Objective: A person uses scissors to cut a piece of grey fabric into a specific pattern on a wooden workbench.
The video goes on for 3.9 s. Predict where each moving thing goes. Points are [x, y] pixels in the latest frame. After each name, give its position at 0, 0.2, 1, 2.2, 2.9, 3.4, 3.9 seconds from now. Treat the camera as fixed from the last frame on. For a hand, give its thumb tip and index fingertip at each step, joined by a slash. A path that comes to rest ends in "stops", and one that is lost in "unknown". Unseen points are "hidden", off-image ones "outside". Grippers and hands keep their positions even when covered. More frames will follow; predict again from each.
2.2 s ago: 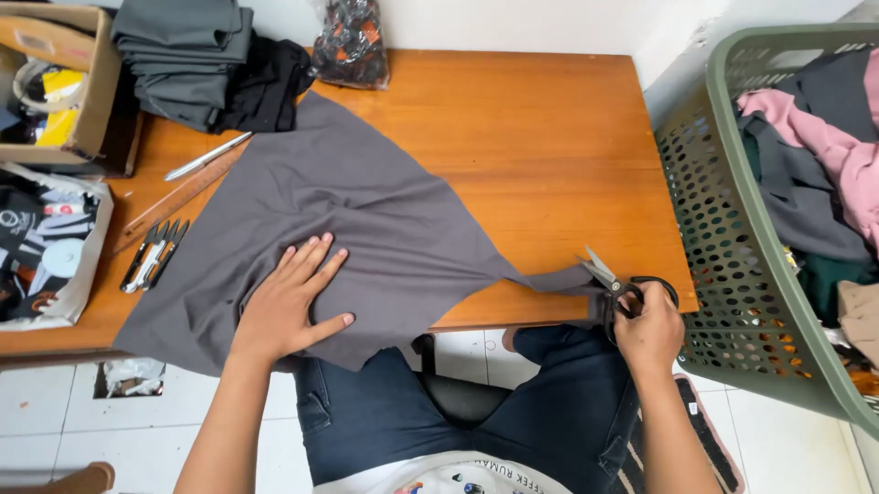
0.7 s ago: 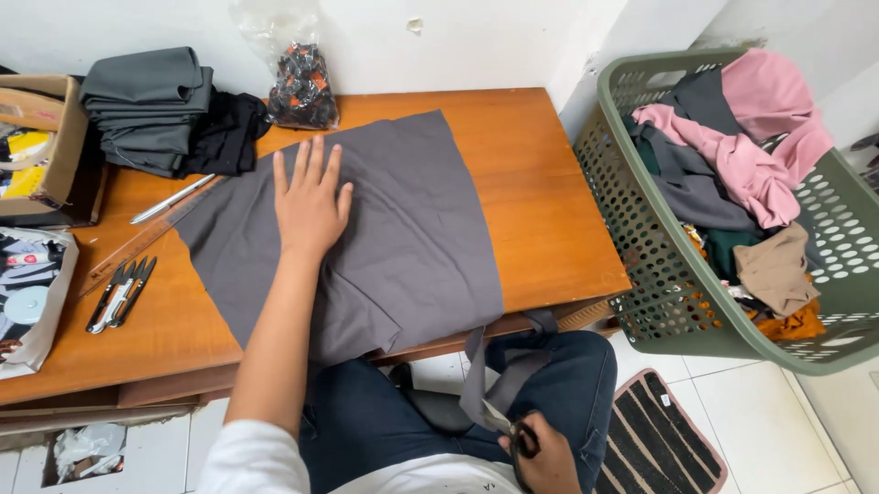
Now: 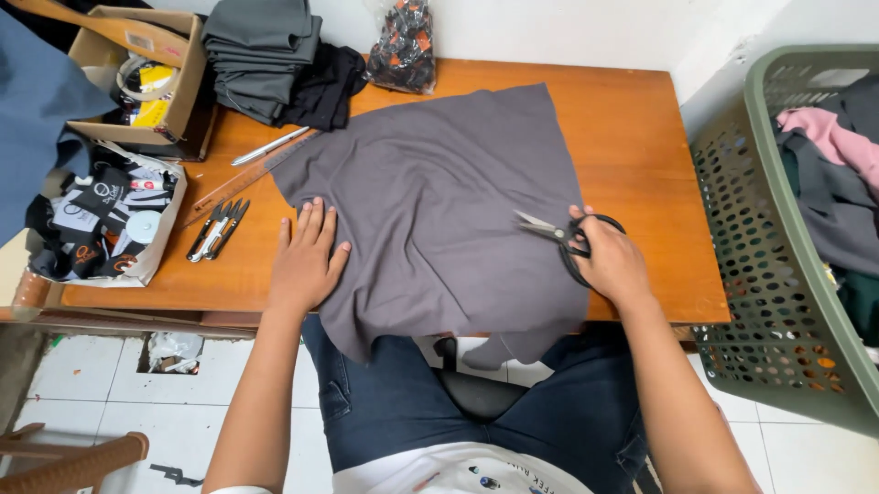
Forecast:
grey fabric piece: [433, 220] [476, 226] [500, 223] [519, 196] [493, 223] stops
black-handled scissors: [566, 236] [632, 249] [661, 290] [639, 340] [646, 390] [637, 407] [637, 469]
left hand: [348, 245]/[333, 211] [364, 232]/[356, 196] [389, 228]/[374, 176] [544, 415]/[549, 406] [544, 330]/[548, 352] [580, 356]/[579, 365] [588, 353]/[589, 357]
right hand: [567, 246]/[580, 239] [634, 268]/[643, 259] [649, 301]/[673, 304] [621, 338]/[633, 340] [617, 370]/[630, 382] [601, 395]/[627, 398] [610, 484]/[593, 466]

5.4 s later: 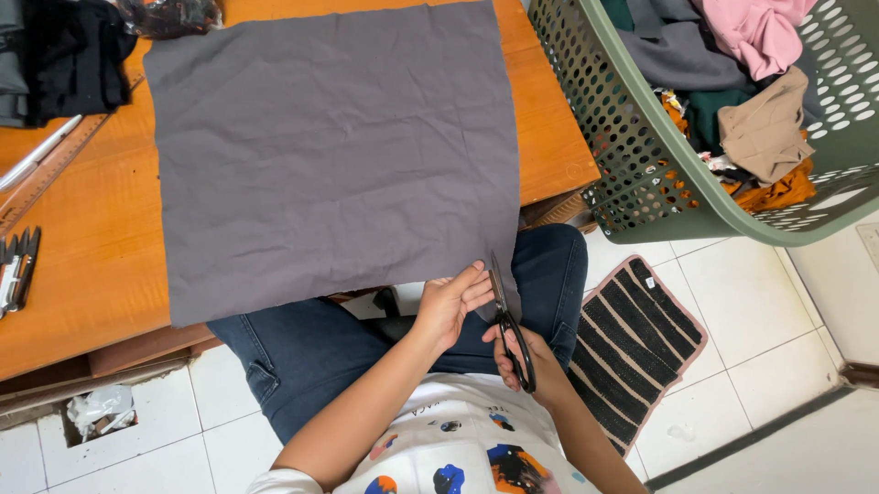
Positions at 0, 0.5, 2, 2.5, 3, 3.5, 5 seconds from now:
black-handled scissors: [504, 316] [501, 316] [499, 319] [499, 317] [497, 310] [494, 299] [493, 299]
right hand: [505, 328]/[485, 342] [502, 329]/[486, 345] [498, 332]/[486, 346] [500, 329]/[486, 347] [501, 318]/[484, 338] [494, 305]/[478, 327] [491, 307]/[478, 332]

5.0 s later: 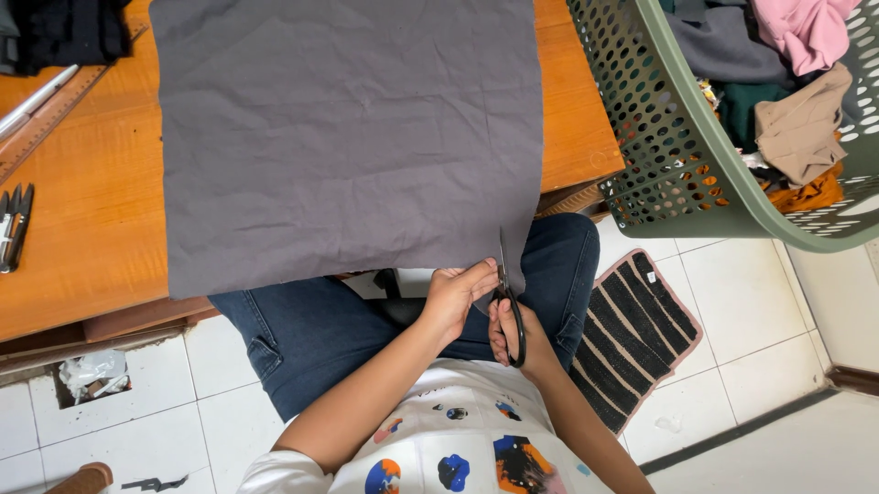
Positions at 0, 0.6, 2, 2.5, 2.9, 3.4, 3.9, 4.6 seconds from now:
left hand: [498, 262]/[493, 268] [497, 262]/[494, 266] [497, 264]/[492, 270] [497, 261]/[492, 272] [490, 266]/[489, 267] [487, 268]/[485, 272] [490, 270]/[485, 278] [493, 266]/[481, 283]

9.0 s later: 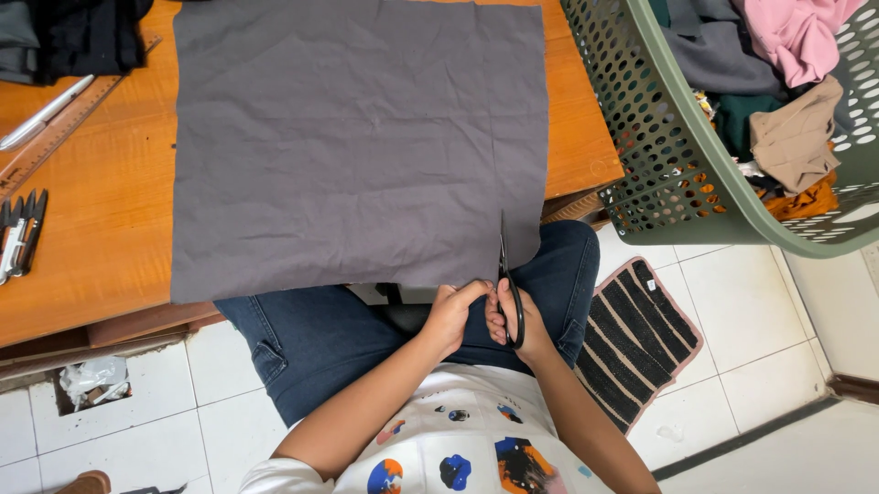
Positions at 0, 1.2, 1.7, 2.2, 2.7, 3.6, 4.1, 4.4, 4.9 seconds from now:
left hand: [491, 282]/[490, 292] [491, 286]/[488, 295] [489, 287]/[488, 294] [488, 289]/[486, 296] [485, 292]/[481, 299] [494, 295]/[488, 305] [486, 294]/[482, 305] [481, 294]/[474, 307] [479, 296]/[474, 307]

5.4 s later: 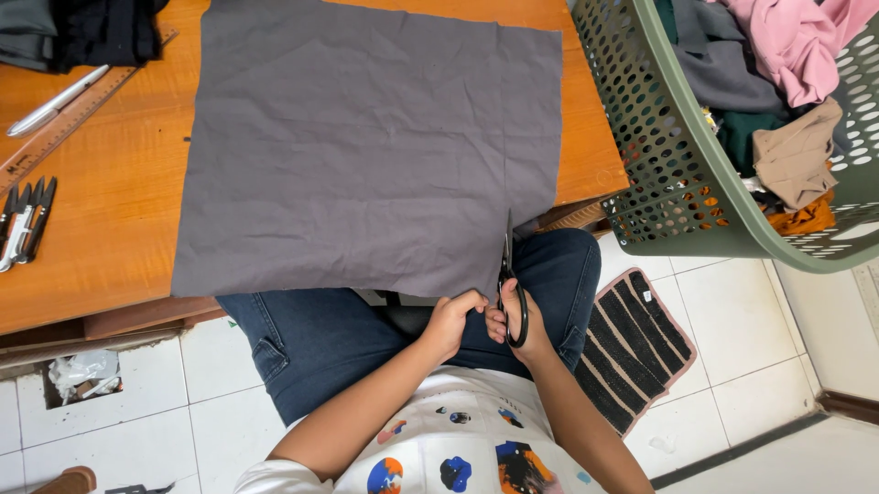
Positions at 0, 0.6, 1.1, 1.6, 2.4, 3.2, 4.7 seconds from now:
black-handled scissors: [508, 270] [507, 270] [508, 268] [507, 267] [506, 267] [508, 260] [509, 252]
left hand: [484, 299]/[478, 311] [484, 301]/[478, 311] [500, 306]/[495, 317] [489, 305]/[485, 311] [487, 307]/[483, 311] [489, 308]/[487, 307] [494, 312]/[485, 317]
right hand: [513, 274]/[499, 306] [509, 275]/[494, 301] [512, 274]/[485, 285] [509, 273]/[490, 296] [506, 271]/[491, 297] [506, 263]/[497, 290] [508, 256]/[494, 285]

